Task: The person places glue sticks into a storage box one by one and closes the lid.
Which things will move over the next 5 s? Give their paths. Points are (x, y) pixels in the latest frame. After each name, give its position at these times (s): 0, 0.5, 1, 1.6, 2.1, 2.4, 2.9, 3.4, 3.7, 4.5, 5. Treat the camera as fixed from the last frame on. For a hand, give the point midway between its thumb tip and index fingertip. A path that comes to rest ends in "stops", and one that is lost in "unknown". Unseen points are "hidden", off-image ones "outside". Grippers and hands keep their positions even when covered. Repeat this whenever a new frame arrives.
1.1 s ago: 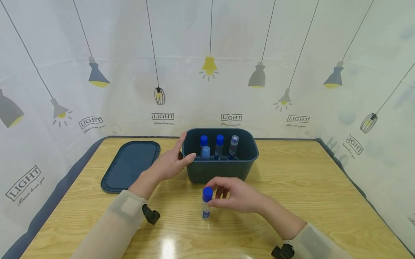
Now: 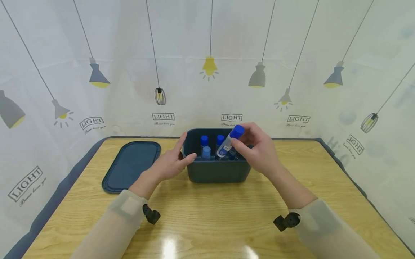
clear glue stick with blue cap: (230, 142) (228, 144) (224, 147) (221, 152) stops
right hand: (233, 136) (229, 138) (223, 144) (220, 146) (220, 149) (220, 150) (219, 151) (218, 151) (218, 148) (244, 139) (248, 145)

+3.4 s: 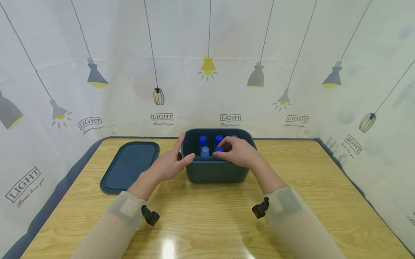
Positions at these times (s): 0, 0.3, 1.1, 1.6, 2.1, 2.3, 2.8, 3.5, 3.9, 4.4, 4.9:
left hand: (192, 143) (192, 143) (192, 142) (191, 143) (192, 143) (190, 142) (167, 145) (112, 174) (111, 176) (109, 174) (112, 171)
right hand: (216, 151) (217, 148) (243, 139) (247, 145) stops

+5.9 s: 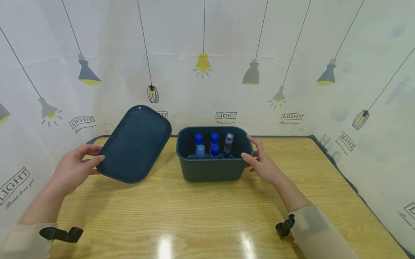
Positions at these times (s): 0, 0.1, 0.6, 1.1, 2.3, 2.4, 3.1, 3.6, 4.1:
dark blue box lid: (134, 144) (136, 139) (145, 127) (155, 124) (200, 122) (208, 124) (213, 135) (214, 140) (215, 143)
left hand: (111, 151) (112, 148) (120, 136) (129, 132) (175, 124) (180, 126) (194, 147) (197, 155) (194, 159)
right hand: (244, 144) (244, 144) (244, 144) (244, 144) (244, 144) (244, 144) (244, 144) (245, 150) (244, 154)

